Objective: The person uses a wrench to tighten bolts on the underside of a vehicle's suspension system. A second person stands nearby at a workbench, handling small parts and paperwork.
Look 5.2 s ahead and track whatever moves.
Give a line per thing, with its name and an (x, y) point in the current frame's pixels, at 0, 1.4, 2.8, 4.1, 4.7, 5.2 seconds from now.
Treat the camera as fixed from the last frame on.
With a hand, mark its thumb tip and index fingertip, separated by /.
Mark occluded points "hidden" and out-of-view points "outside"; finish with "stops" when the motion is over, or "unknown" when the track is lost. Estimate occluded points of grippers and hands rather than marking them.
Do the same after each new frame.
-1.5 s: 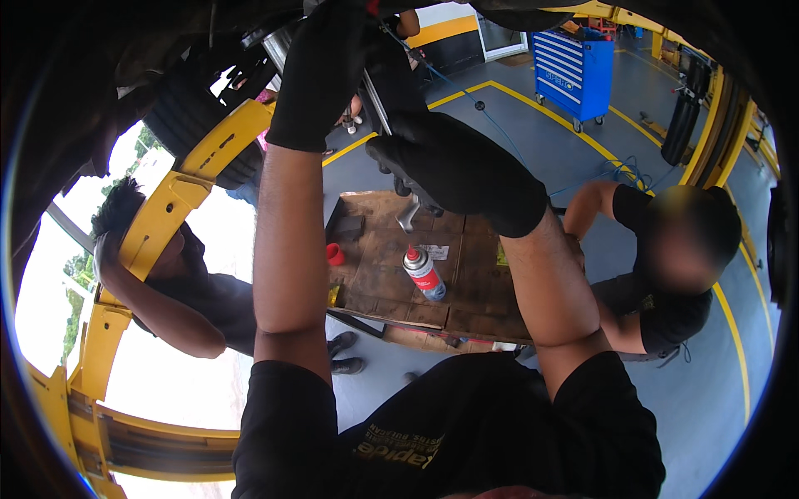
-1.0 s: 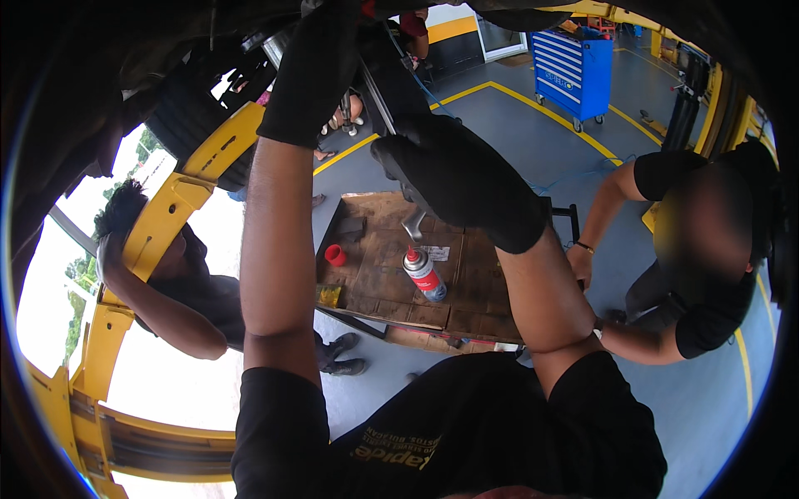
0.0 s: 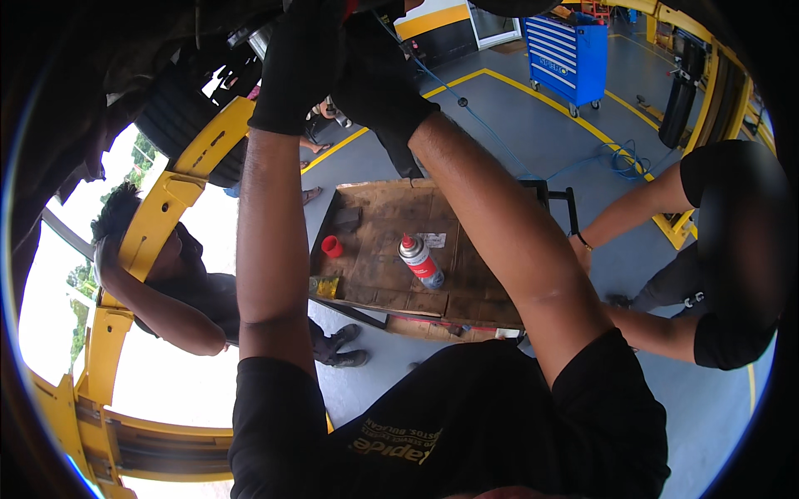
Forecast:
silver offset box wrench: (340, 110) (352, 130) (370, 152) (380, 147) (372, 157) (337, 100)
left hand: (329, 20)/outside (304, 34)/(312, 10) (325, 30)/(338, 12) (316, 44)/(322, 17) (306, 34)/(315, 11) (328, 19)/outside
right hand: (328, 87)/(327, 73) (340, 111)/(329, 90) (354, 143)/(336, 118) (368, 136)/(346, 106) (344, 126)/(323, 103) (344, 94)/(340, 77)

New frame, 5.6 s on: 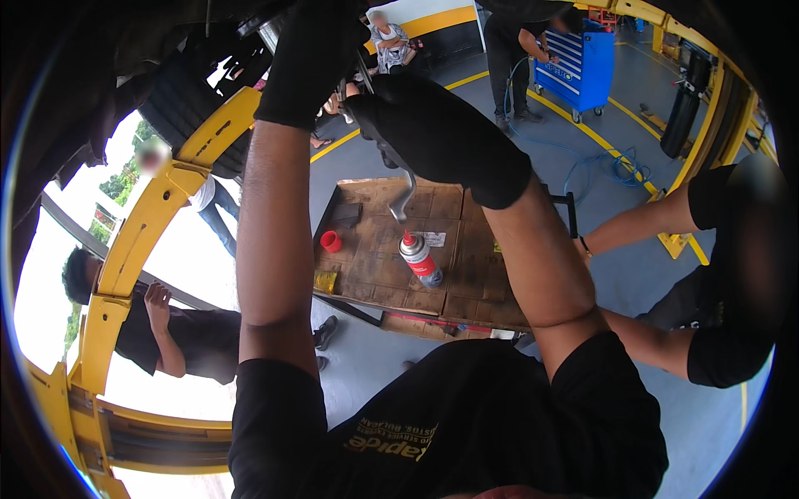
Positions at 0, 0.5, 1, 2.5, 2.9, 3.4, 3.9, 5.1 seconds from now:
silver offset box wrench: (390, 140) (362, 99) (371, 121) (376, 137) (376, 140) (376, 143) (348, 96) (355, 113)
left hand: (350, 4)/(354, 3) (353, 2)/outside (329, 18)/outside (338, 24)/(335, 4) (350, 6)/outside (325, 22)/outside (347, 3)/outside (327, 6)/outside
right hand: (373, 126)/(352, 101) (357, 82)/(356, 64) (357, 106)/(345, 84) (367, 129)/(340, 102) (350, 93)/(346, 74) (361, 118)/(328, 88) (343, 87)/(341, 68) (334, 111)/(342, 100)

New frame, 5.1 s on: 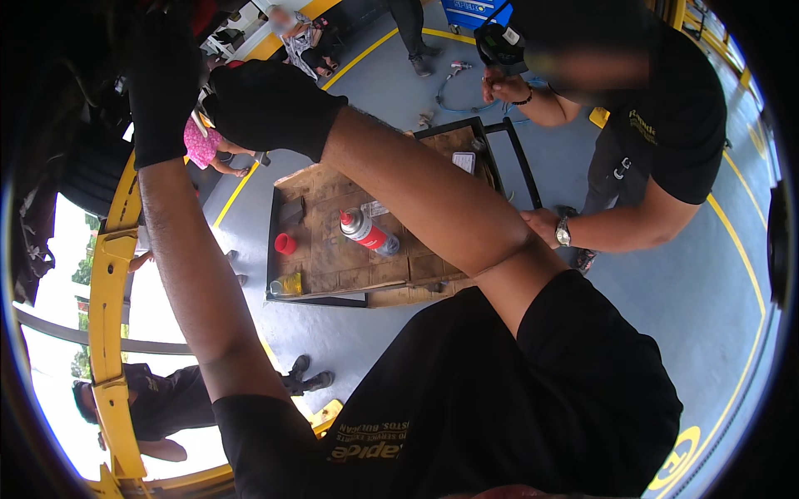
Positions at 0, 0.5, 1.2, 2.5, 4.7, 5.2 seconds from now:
silver offset box wrench: (237, 122) (178, 177) (219, 113) hidden hidden (252, 143)
left hand: (180, 34)/(178, 12) (142, 34)/(153, 20) (177, 29)/(174, 13) (145, 54)/(160, 32) unknown
right hand: (216, 129)/(222, 115) (346, 196)/(335, 174) (430, 259)/(438, 253) (436, 254)/(444, 251) stops

